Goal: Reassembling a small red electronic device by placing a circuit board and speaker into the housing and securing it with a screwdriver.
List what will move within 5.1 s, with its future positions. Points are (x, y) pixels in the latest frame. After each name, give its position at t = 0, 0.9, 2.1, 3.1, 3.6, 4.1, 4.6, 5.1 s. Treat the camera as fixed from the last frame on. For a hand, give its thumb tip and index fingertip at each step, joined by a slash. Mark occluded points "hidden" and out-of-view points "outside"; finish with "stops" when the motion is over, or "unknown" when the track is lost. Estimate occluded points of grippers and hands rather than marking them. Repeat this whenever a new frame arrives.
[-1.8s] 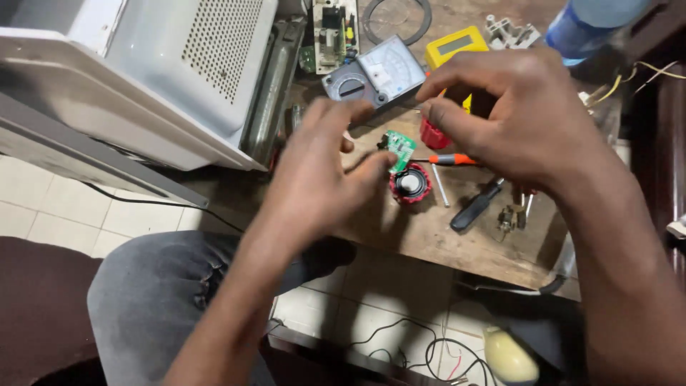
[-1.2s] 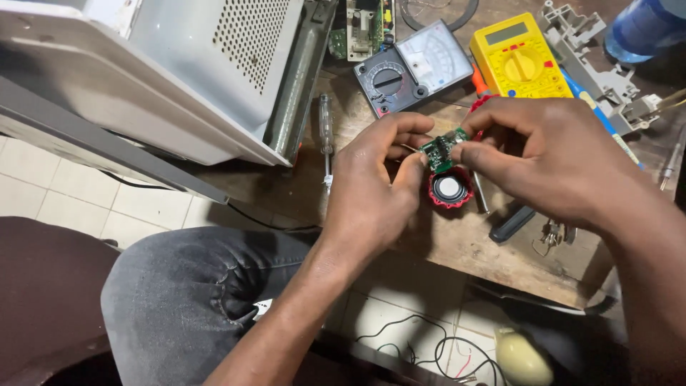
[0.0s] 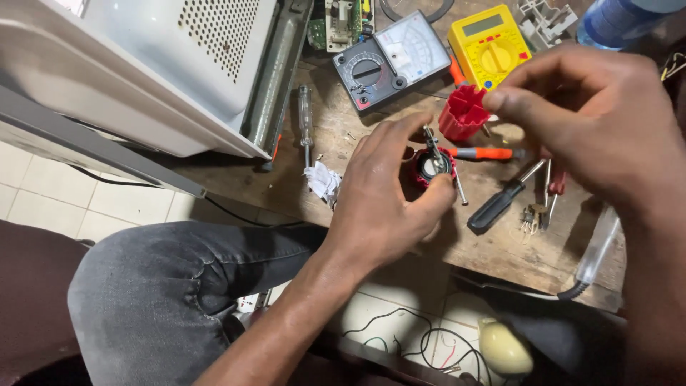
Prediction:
green circuit board: (432, 147) (429, 153) hidden (454, 122) (447, 108) (441, 107) (439, 125) (439, 129)
red ribbed plastic housing: (464, 113) (469, 132) (437, 118) (393, 131) (400, 124) (401, 126) (408, 155) (407, 155)
red speaker cap with black grille: (434, 167) (446, 166) hidden (438, 162) (435, 174) (470, 184) (471, 201) (475, 202)
left hand: (439, 178)/(434, 109) (442, 185)/(432, 129) (434, 164)/(423, 59) (387, 163)/(388, 110) (392, 158)/(405, 97) (378, 152)/(396, 116) (381, 161)/(416, 115) (381, 166)/(414, 121)
right hand: (490, 99)/(505, 98) (484, 167)/(466, 106) (447, 143)/(438, 73) (460, 126)/(460, 106) (458, 104)/(458, 87) (450, 102)/(448, 83) (452, 121)/(447, 106) (442, 125)/(441, 108)

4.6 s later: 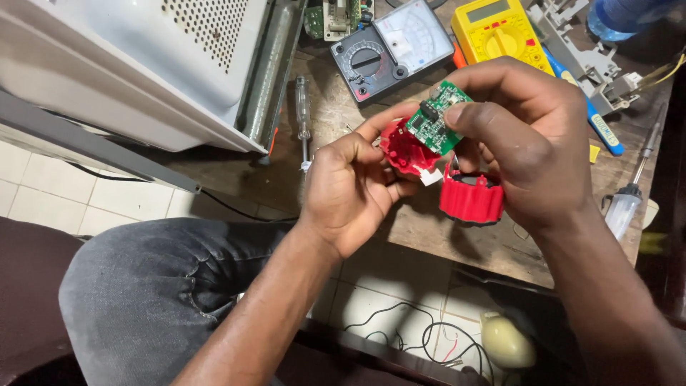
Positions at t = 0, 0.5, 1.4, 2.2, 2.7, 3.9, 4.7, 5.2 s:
green circuit board: (438, 118) (438, 123) (436, 128) (470, 114) (451, 99) (428, 133) (406, 135) (402, 138)
red ribbed plastic housing: (406, 149) (406, 149) (404, 146) (403, 142) (390, 127) (380, 127) (400, 133) (398, 143)
red speaker cap with black grille: (472, 197) (477, 198) (481, 200) (524, 178) (489, 175) (488, 172) hidden hidden
left hand: (378, 156)/(415, 108) (379, 161)/(412, 114) (378, 158)/(412, 109) (378, 155)/(409, 106) (361, 142)/(392, 95) (364, 96)/(385, 114) (382, 98)/(391, 130) (387, 104)/(392, 141)
right hand: (452, 113)/(446, 98) (442, 117)/(440, 100) (453, 124)/(448, 106) (477, 97)/(469, 76) (475, 93)/(474, 89) (447, 143)/(429, 122) (444, 150)/(417, 127) (425, 137)/(424, 127)

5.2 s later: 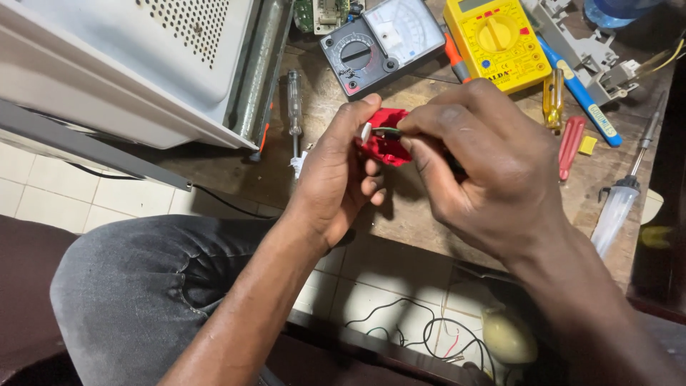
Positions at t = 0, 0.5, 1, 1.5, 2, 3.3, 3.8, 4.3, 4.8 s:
green circuit board: (388, 132) (381, 130) (396, 127) (399, 128) (403, 130) hidden hidden hidden hidden
red ribbed plastic housing: (386, 137) (384, 134) (387, 137) (391, 136) (394, 136) (437, 144) (429, 154) (422, 146) (415, 138)
red speaker cap with black grille: hidden hidden (454, 178) (461, 179) (455, 182) (499, 176) (491, 184) (493, 171) (476, 169)
left hand: (373, 97)/(380, 136) (376, 96)/(378, 138) (369, 102)/(387, 101) (379, 98)/(392, 131) (383, 96)/(391, 128) (476, 174)/(436, 98) (451, 170)/(424, 116) (438, 156)/(411, 107) (433, 147)/(403, 100)
right hand: (411, 131)/(409, 120) (404, 124)/(399, 123) (426, 124)/(410, 118) (426, 130)/(415, 119) (423, 134)/(411, 127) (463, 137)/(449, 124) (454, 143)/(429, 121) (470, 133)/(447, 123) (459, 141)/(425, 122)

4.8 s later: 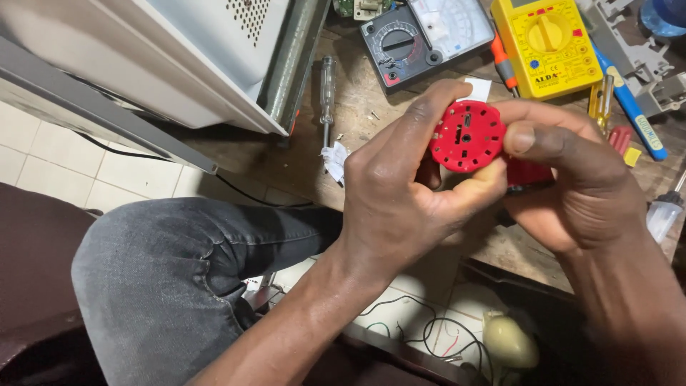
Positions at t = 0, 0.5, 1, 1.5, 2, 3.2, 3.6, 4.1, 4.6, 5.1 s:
red ribbed plastic housing: (467, 136) (474, 151) (472, 154) (469, 145) (481, 152) (465, 143) (451, 153) stops
red speaker cap with black grille: (527, 174) (532, 186) (532, 193) (528, 188) (535, 195) (536, 176) (509, 165) (497, 177) (517, 143) (515, 162)
left hand: (488, 148)/(468, 95) (502, 160)/(478, 116) (513, 169)/(474, 119) (493, 175)/(482, 94) (504, 178)/(493, 106) (482, 177)/(468, 113) (455, 183)/(452, 120) (455, 182)/(458, 127) (454, 182)/(448, 127) (458, 179)/(450, 135)
right hand: (514, 143)/(473, 121) (514, 146)/(480, 149) (511, 149)/(467, 150) (511, 146)/(479, 128) (520, 147)/(481, 120) (499, 130)/(497, 116) (453, 150)/(463, 129) (451, 136)/(469, 135) (486, 175)/(482, 127) (466, 159)/(457, 139)

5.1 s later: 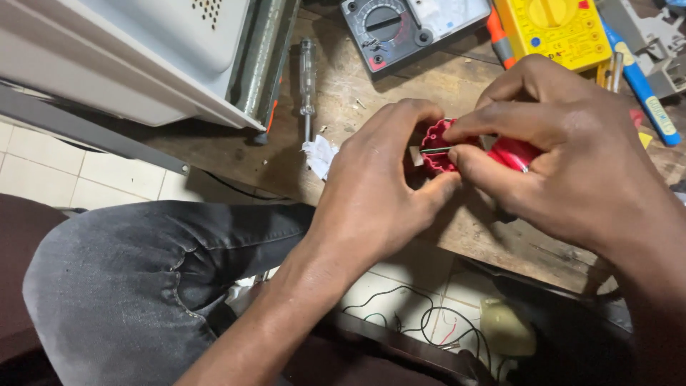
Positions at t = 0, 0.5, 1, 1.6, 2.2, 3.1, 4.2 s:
green circuit board: (436, 150) (437, 148) (443, 144) (466, 130) (476, 133) (471, 124) hidden
red ribbed plastic housing: (439, 147) (441, 148) (444, 148) (443, 131) (453, 140) (445, 133) (467, 114)
red speaker cap with black grille: (514, 153) (511, 156) (522, 144) (535, 154) (527, 171) (516, 176) (526, 170)
left hand: (451, 174)/(441, 125) (451, 173)/(443, 134) (447, 177)/(453, 115) (439, 158)/(451, 103) (451, 152)/(460, 122) (454, 157)/(469, 106) (468, 152)/(450, 89)
right hand: (460, 151)/(450, 129) (462, 146)/(455, 134) (469, 145)/(459, 133) (472, 133)/(481, 148) (482, 127)/(496, 159) (470, 130)/(471, 153) (500, 120)/(478, 114)

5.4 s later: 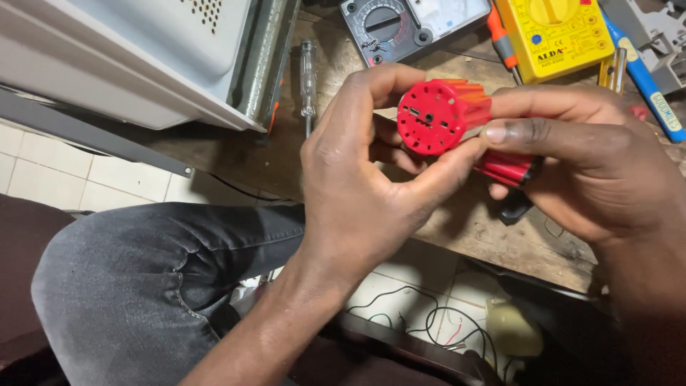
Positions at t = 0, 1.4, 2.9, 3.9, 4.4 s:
green circuit board: hidden (425, 143) hidden hidden (444, 130)
red ribbed plastic housing: (441, 116) (425, 142) (434, 127) (441, 123) (446, 132)
red speaker cap with black grille: (507, 167) (491, 149) (476, 108) (482, 104) (481, 105)
left hand: (482, 139)/(427, 90) (432, 170)/(419, 115) (426, 167)/(435, 144) (412, 166)/(437, 152) (419, 161)/(427, 152)
right hand: (493, 135)/(464, 126) (471, 183)/(472, 111) (466, 142)/(472, 68) (463, 134)/(475, 71) (462, 135)/(477, 68)

